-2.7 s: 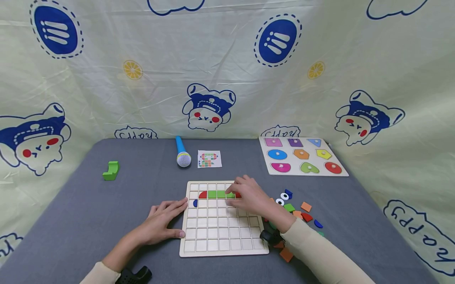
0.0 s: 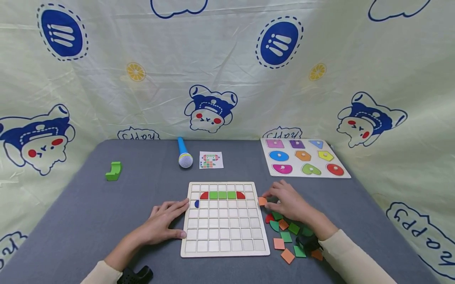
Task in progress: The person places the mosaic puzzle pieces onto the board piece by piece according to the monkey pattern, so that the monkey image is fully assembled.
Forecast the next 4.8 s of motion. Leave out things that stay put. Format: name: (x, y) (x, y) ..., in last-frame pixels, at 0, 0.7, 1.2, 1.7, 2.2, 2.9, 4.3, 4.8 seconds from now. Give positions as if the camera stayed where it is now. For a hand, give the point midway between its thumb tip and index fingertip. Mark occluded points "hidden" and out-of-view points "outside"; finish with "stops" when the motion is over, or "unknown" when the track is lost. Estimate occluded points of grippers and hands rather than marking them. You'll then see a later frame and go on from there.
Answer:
orange square tile: (262, 201) (225, 203) (209, 202) (205, 202) stops
right hand: (271, 201) (236, 202) (220, 201) (215, 202) (214, 204) (226, 200) (285, 203) (287, 203)

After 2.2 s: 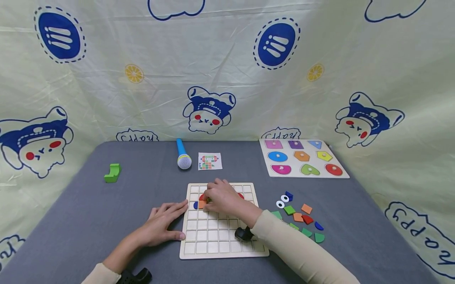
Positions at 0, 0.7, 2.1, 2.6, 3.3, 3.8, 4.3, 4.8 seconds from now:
white round eye piece: (280, 204) (280, 204) (280, 204) (280, 204) (273, 201) (246, 200) (220, 204) (212, 205)
right hand: (213, 205) (224, 201) (284, 204) (286, 203) (278, 201) (252, 201) (229, 204) (221, 204)

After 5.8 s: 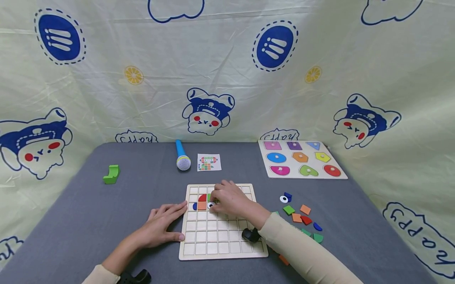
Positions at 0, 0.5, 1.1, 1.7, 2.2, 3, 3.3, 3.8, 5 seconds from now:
white round eye piece: (283, 199) (283, 199) (283, 199) (283, 199) (284, 199) (284, 200) (279, 200) (257, 202) (230, 205)
right hand: (219, 206) (223, 203) (255, 198) (280, 200) (288, 199) (291, 200) (287, 200) (264, 203) (239, 204)

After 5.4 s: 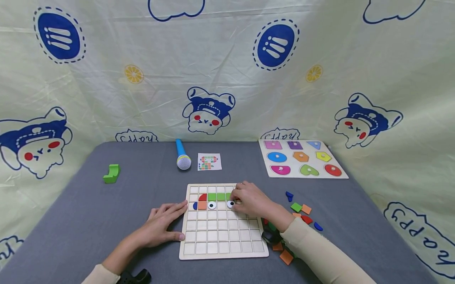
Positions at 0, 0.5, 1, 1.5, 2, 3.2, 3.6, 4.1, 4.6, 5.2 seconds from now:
orange square tile: (296, 215) (296, 215) hidden hidden hidden (297, 217) (294, 216) (272, 210) (250, 206) (241, 204)
right hand: (239, 204) (239, 204) (249, 197) (272, 202) (295, 209) (306, 218) (303, 216) (282, 211) (260, 206) (251, 204)

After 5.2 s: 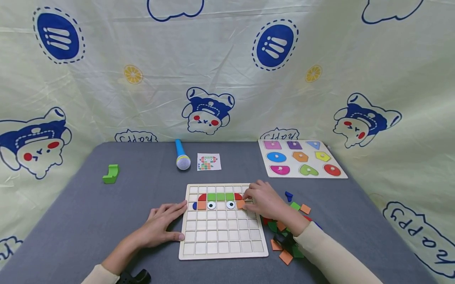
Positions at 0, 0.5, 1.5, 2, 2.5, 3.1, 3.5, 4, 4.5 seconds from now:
blue semicircle tile: (289, 196) (289, 196) (289, 196) (289, 196) (289, 196) (288, 196) (288, 195) (284, 197) (263, 202)
right hand: (250, 203) (249, 203) (266, 199) (290, 200) (297, 201) (296, 196) (295, 196) (291, 196) (270, 202)

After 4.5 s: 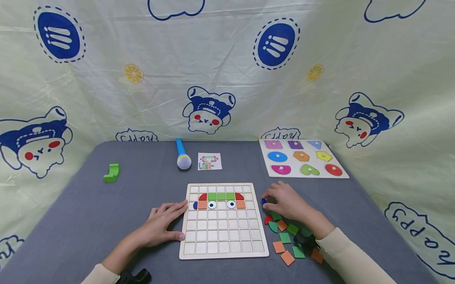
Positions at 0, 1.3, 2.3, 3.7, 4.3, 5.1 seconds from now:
blue semicircle tile: (264, 202) (248, 203) (247, 204) (247, 204) (247, 204) hidden
red quarter-circle tile: (268, 219) (268, 219) hidden (271, 223) (270, 223) (227, 215)
right hand: (271, 202) (254, 204) (268, 212) (279, 224) (279, 224) (237, 216)

